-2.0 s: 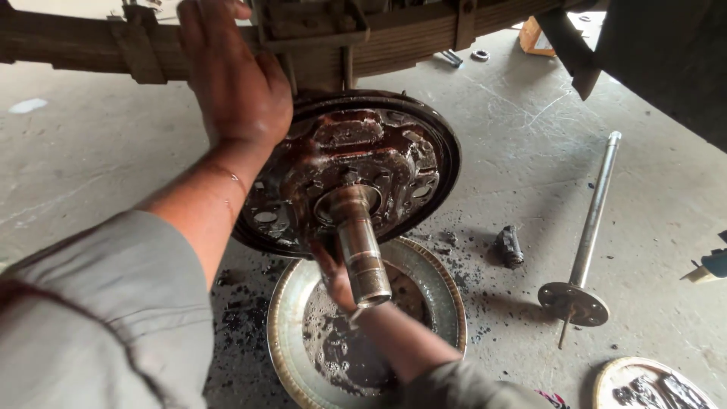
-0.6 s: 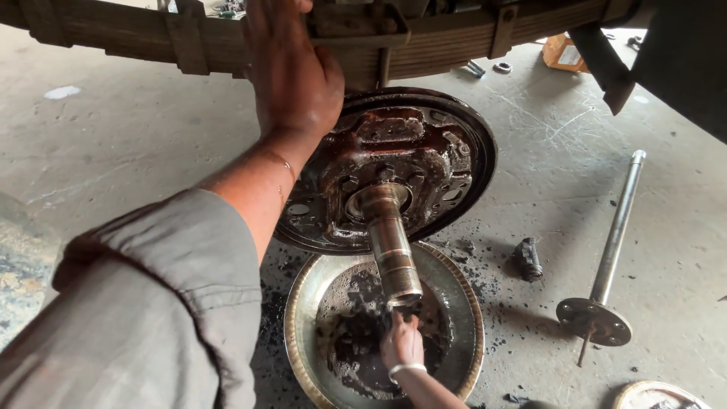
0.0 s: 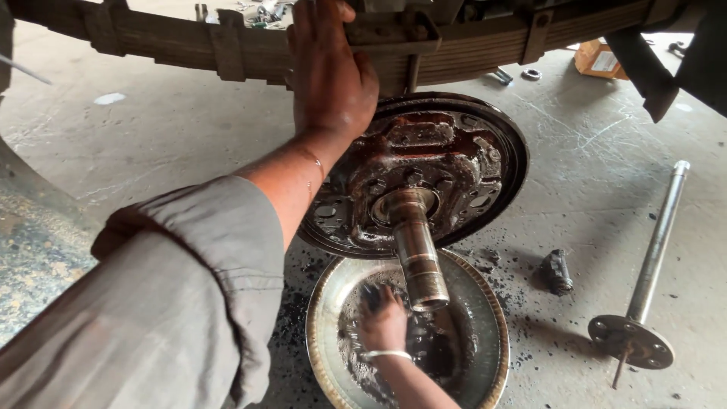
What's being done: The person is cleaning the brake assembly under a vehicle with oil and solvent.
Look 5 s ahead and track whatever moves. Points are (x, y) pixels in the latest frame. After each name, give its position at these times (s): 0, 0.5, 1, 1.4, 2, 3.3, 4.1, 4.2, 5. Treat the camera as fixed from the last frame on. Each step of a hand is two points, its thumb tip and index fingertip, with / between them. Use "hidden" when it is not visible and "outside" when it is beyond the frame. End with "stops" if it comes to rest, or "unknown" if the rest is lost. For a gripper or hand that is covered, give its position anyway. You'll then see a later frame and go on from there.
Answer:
dark oil-soaked cleaning rag: (373, 298) (329, 248) (396, 275) (444, 300) (422, 322) (386, 189) (444, 269) (452, 281) (453, 269)
left hand: (352, 58)/(348, 11) (350, 58)/(351, 17) (355, 58)/(349, 15) (349, 63)/(350, 22) (343, 51)/(340, 8) (345, 42)/outside (344, 39)/outside (345, 39)/outside (331, 49)/outside
right hand: (365, 305)/(377, 291) (340, 269)/(321, 239) (385, 264)/(384, 257) (431, 316)/(434, 306) (430, 332)/(420, 325) (412, 251)/(398, 228) (449, 272)/(427, 271) (474, 267)/(459, 255) (458, 265)/(454, 254)

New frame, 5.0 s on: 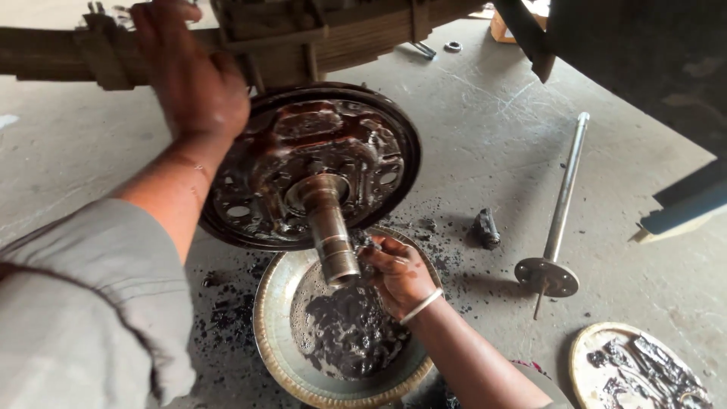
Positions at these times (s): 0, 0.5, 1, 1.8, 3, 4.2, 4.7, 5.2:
dark oil-soaked cleaning rag: (365, 252) (368, 266) (360, 281) (367, 272) (282, 274) (372, 307) stops
left hand: (202, 67)/(193, 21) (169, 66)/(161, 18) (165, 73)/(169, 31) (190, 62)/(191, 17) (209, 59)/(185, 23) unknown
right hand: (366, 248)/(366, 239) (357, 256)/(360, 246) (356, 276)/(357, 263) (366, 236)/(346, 250) (316, 275)/(303, 278) (409, 259)/(397, 257) (405, 247)/(396, 245) (419, 261)/(426, 258)

